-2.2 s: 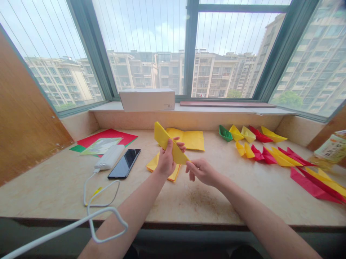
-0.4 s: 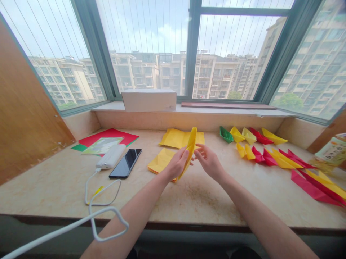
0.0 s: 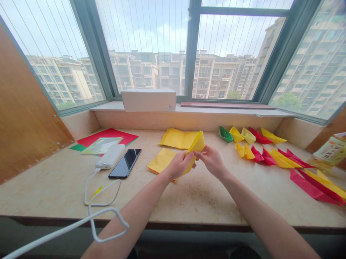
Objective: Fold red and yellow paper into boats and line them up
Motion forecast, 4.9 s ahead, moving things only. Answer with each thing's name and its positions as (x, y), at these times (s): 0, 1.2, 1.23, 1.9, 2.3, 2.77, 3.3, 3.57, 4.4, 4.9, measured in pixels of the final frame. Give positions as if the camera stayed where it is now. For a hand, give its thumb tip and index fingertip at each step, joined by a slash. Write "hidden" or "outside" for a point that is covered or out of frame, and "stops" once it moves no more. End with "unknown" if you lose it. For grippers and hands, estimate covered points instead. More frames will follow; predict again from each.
yellow paper boat: (194, 149) (195, 151) (195, 151) (195, 152) (196, 151) (195, 146) (190, 141) (194, 143) (194, 143) (189, 158)
left hand: (194, 153)/(198, 159) (198, 159)/(195, 162) (198, 159)/(194, 162) (188, 150)/(190, 160) (189, 150)/(190, 161) (197, 162)/(193, 144) (193, 157)/(185, 138) (195, 159)/(190, 141) (192, 156)/(187, 144) (188, 160)/(190, 149)
right hand: (196, 151)/(196, 151) (201, 147)/(204, 165) (201, 147)/(205, 166) (195, 152)/(199, 168) (193, 155)/(196, 172) (196, 152)/(199, 164) (194, 153)/(195, 145) (194, 156)/(199, 138) (195, 156)/(201, 139) (197, 155)/(193, 149)

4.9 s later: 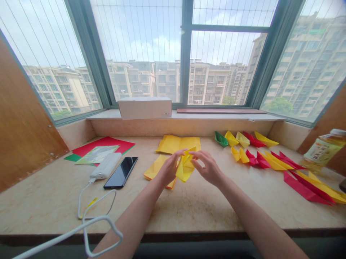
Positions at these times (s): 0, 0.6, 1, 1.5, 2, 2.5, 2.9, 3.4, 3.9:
yellow paper boat: (185, 165) (184, 167) (185, 166) (192, 154) (197, 168) (196, 168) (209, 150) (212, 153) (209, 149)
left hand: (185, 167)/(186, 155) (188, 170)/(183, 159) (188, 168)/(183, 159) (185, 163)/(183, 150) (185, 163)/(186, 160) (184, 163)/(185, 164) stops
right hand: (193, 162)/(189, 155) (192, 168)/(191, 169) (192, 167)/(192, 171) (196, 157)/(195, 155) (202, 154)/(199, 151) (204, 168)/(199, 163) (216, 156)/(212, 156) (207, 157)/(206, 154) (203, 157)/(205, 155)

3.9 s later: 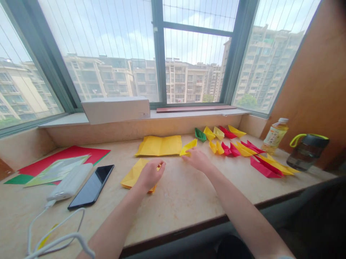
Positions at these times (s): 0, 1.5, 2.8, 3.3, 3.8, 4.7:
yellow paper boat: (189, 147) (186, 143) (190, 144) (191, 143) (190, 138) (190, 137)
right hand: (183, 156)/(186, 153) (193, 152)/(193, 153) (193, 152)/(194, 152) (195, 151)/(195, 153) (195, 146)/(195, 147) (185, 145)/(184, 141)

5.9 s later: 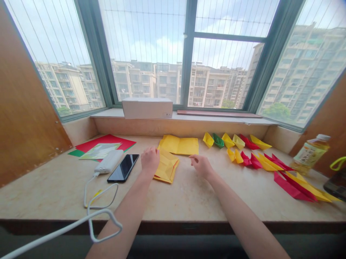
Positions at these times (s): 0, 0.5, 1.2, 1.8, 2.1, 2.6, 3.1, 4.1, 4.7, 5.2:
creased yellow paper sheet: (166, 165) (176, 155) (183, 152) (190, 149) (191, 150) (184, 152) (185, 154) (182, 154) (185, 160) (185, 161)
creased red paper sheet: hidden hidden (169, 152) (168, 154) (170, 159) (162, 158) stops
left hand: (157, 151)/(157, 153) (165, 145)/(164, 146) (172, 149)/(171, 154) (158, 149)/(159, 155) (164, 149)/(164, 148) (174, 150)/(176, 153) unknown
right hand: (192, 160)/(189, 159) (185, 159)/(184, 159) (195, 151)/(193, 148) (202, 148)/(200, 146) (202, 149)/(200, 147) (195, 150)/(193, 148) (196, 149)/(190, 150) (191, 154)/(188, 150) (194, 152)/(194, 152) (197, 152)/(196, 152)

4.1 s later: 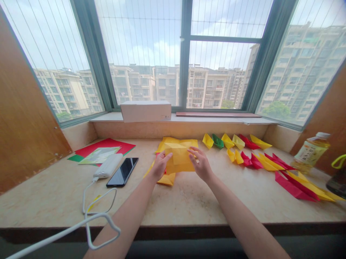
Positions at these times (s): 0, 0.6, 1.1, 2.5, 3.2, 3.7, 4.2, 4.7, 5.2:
creased yellow paper sheet: (181, 157) (184, 162) (184, 163) (184, 174) (182, 163) (178, 159) (177, 158) (175, 159) (175, 158)
left hand: (173, 153)/(175, 149) (175, 155)/(176, 155) (173, 154)/(173, 152) (182, 164)/(183, 163) (175, 157)/(172, 152) (169, 154)/(168, 152) (169, 154)/(170, 153) (166, 152)/(166, 150) (165, 153)/(166, 151)
right hand: (191, 156)/(187, 152) (193, 154)/(193, 153) (196, 154)/(195, 154) (184, 163)/(182, 164) (193, 156)/(191, 152) (192, 165)/(183, 160) (189, 165)/(182, 159) (195, 158)/(190, 152) (185, 166)/(189, 171)

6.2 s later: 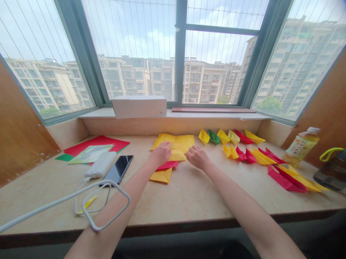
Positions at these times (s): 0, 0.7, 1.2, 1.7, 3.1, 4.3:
creased yellow paper sheet: (174, 152) (181, 154) (181, 151) (179, 148) (181, 149) (183, 148)
left hand: (172, 150)/(173, 145) (174, 157)/(178, 149) (168, 155)/(176, 145) (166, 153)/(169, 146) (171, 151)/(174, 146) (171, 150)/(176, 147)
right hand: (187, 155)/(189, 158) (191, 157)/(188, 152) (193, 154)/(190, 149) (191, 156)/(186, 150) (191, 150)/(189, 153) (193, 146)/(192, 148)

